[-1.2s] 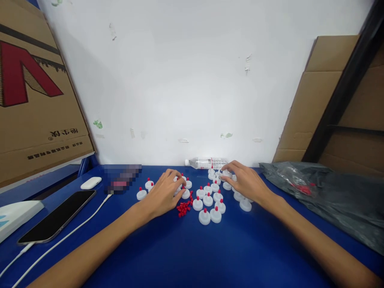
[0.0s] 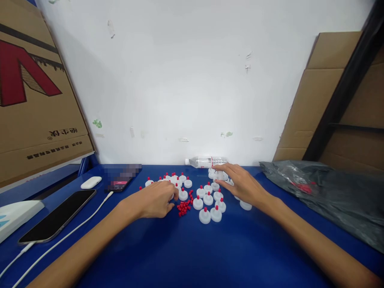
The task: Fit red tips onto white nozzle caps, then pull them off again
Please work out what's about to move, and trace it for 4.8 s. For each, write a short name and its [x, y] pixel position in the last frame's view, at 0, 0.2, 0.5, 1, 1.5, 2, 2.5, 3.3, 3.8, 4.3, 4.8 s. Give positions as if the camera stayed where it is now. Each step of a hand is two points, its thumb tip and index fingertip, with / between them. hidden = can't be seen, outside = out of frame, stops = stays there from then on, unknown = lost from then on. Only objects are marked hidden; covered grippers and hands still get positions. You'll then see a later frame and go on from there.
white nozzle cap: [221, 175] [220, 176] [218, 178] [217, 177] [205, 189] [205, 191] [203, 194] [224, 182] [224, 188] [223, 191] [223, 191]
small red tip: hidden hidden hidden [182, 186] [196, 190] [196, 192] [194, 193] [214, 179] [223, 182] stops
left hand: [169, 205]/[175, 204] [167, 206]/[172, 205] [170, 206]/[175, 205] [184, 189]/[184, 190] [193, 191]/[195, 188] [195, 194]/[197, 191] [195, 193]/[192, 197] [190, 189]/[193, 187] [184, 190]/[188, 193] [187, 194]/[193, 193] [188, 195]/[193, 194]
right hand: [218, 181]/[212, 169] [217, 182]/[211, 170] [217, 184]/[211, 171] [215, 185]/[209, 170] [208, 197]/[201, 180] [207, 198]/[198, 183] [206, 198]/[196, 189] [216, 179]/[213, 178] [222, 183]/[226, 186] [229, 173]/[229, 175] [228, 182]/[226, 178]

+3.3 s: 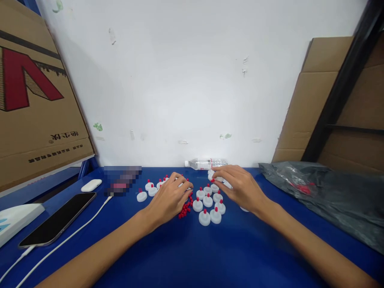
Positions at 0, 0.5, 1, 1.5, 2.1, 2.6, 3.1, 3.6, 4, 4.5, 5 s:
white nozzle cap: [223, 183] [224, 190] [223, 193] stops
small red tip: [214, 181] [223, 184] [224, 187] [224, 187] [224, 187] [224, 187] hidden hidden hidden hidden hidden
white nozzle cap: hidden hidden hidden hidden [230, 185] [227, 181] [217, 175] [211, 185] [207, 188] [204, 192] [203, 193]
small red tip: hidden hidden hidden hidden hidden [187, 190] [191, 187] [193, 188] [196, 188] [196, 189] [196, 192]
left hand: [190, 191]/[193, 189] [184, 191]/[188, 194] [188, 196]/[193, 194] [189, 197]/[193, 196] [187, 198]/[189, 200] [187, 192]/[190, 192] [191, 189]/[195, 187] [193, 191]/[198, 182] [193, 192]/[199, 186] [194, 193]/[199, 184] [195, 191]/[197, 197]
right hand: [216, 181]/[212, 180] [222, 185]/[225, 187] [229, 174]/[229, 176] [227, 183]/[226, 180] [229, 187]/[227, 184] [227, 184]/[226, 179] [218, 179]/[214, 170] [210, 192]/[203, 178] [209, 196]/[203, 180] [208, 199]/[204, 190] [206, 200]/[202, 191]

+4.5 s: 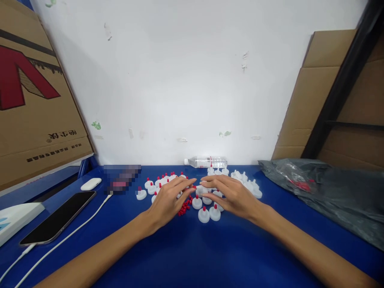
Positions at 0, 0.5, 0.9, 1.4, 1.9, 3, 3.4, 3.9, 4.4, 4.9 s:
white nozzle cap: [202, 190] [201, 190] [216, 178] [216, 179] [216, 179] hidden hidden hidden hidden hidden
small red tip: [194, 187] [194, 190] [217, 172] [217, 174] [217, 174] hidden hidden hidden hidden hidden
white nozzle cap: hidden hidden hidden [226, 178] [225, 176] [223, 175] [220, 175] [212, 177] [205, 185] [203, 187]
left hand: [193, 191]/[198, 182] [194, 189]/[196, 195] [187, 190]/[190, 189] [187, 192]/[189, 188] [188, 193]/[188, 195] [187, 191]/[188, 192] [186, 189]/[190, 188] [187, 186]/[195, 183] [190, 189]/[198, 178] [189, 189]/[197, 179]
right hand: [206, 197]/[203, 188] [205, 198]/[201, 189] [221, 173]/[216, 171] [223, 174]/[225, 176] [224, 173]/[224, 174] [221, 174]/[220, 175] [219, 179]/[214, 181] [214, 183]/[205, 174] [208, 191]/[198, 177] [206, 194]/[196, 178]

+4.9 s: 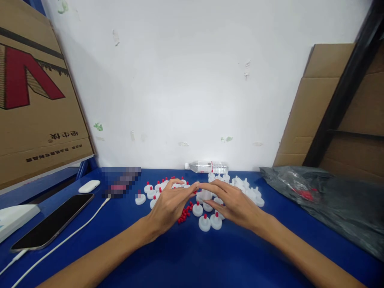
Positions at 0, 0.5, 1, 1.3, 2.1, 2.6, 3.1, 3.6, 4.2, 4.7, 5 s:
white nozzle cap: [205, 194] [205, 194] [203, 197] [200, 197] [197, 191] [189, 197] [190, 198] hidden hidden hidden hidden
small red tip: [197, 190] [196, 192] [195, 197] [194, 199] [192, 192] hidden hidden hidden hidden hidden hidden
white nozzle cap: hidden hidden hidden hidden hidden hidden [233, 190] [230, 187] [227, 180] [225, 181] [222, 179]
left hand: [190, 195]/[200, 186] [190, 195]/[202, 190] [193, 195]/[196, 201] [194, 196]/[193, 207] [190, 192]/[196, 190] [184, 194]/[192, 194] [189, 195]/[194, 193] [177, 201]/[195, 201] [190, 200]/[191, 202] [189, 201]/[191, 202] [191, 199]/[192, 197]
right hand: [208, 201]/[198, 185] [210, 200]/[198, 187] [209, 203]/[200, 194] [208, 203]/[202, 202] [226, 176]/[224, 176] [230, 192]/[231, 188] [232, 196]/[231, 191] [227, 188]/[230, 184] [226, 183]/[227, 177] [224, 183]/[224, 177] [219, 183]/[219, 175]

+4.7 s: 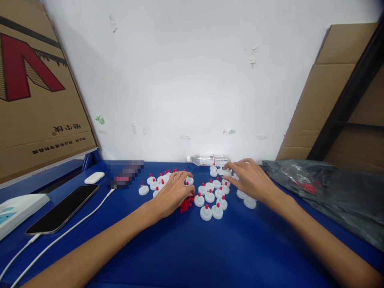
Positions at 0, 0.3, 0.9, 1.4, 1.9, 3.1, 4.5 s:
white nozzle cap: [227, 173] [224, 171] [205, 190] [205, 190] [204, 190] [230, 197] [230, 197]
small red tip: hidden [193, 190] [197, 190] [198, 189] [197, 190] [232, 191] [232, 191]
white nozzle cap: hidden hidden hidden hidden hidden [234, 176] [228, 171]
left hand: [190, 192]/[193, 193] [192, 190]/[194, 188] [196, 190]/[197, 189] [197, 191]/[197, 187] [194, 187]/[198, 193] [195, 196]/[195, 200] [196, 199]/[198, 200]
right hand: [226, 175]/[226, 169] [221, 174]/[221, 167] [205, 195]/[204, 186] [206, 194]/[203, 187] [204, 195]/[203, 183] [229, 179]/[229, 183] [227, 171]/[227, 168]

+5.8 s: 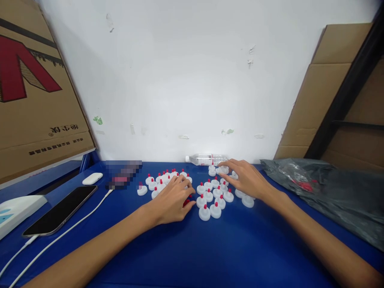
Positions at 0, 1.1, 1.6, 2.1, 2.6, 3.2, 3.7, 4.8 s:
white nozzle cap: [223, 170] [208, 187] [208, 187] [206, 190] [205, 194] [206, 195] [223, 172] [199, 178]
small red tip: hidden [196, 187] [198, 187] [199, 191] [197, 195] [197, 195] [216, 173] [200, 172]
left hand: [195, 203]/[196, 196] [195, 190]/[198, 189] [195, 190]/[202, 182] [189, 188]/[203, 188] [188, 191]/[202, 194] [183, 191]/[200, 193] [185, 183]/[195, 177] [186, 193]/[192, 192]
right hand: [223, 174]/[218, 167] [208, 195]/[209, 185] [209, 193]/[207, 183] [209, 196]/[206, 189] [208, 199]/[202, 192] [207, 201]/[199, 192] [221, 173]/[216, 172] [214, 164]/[214, 165]

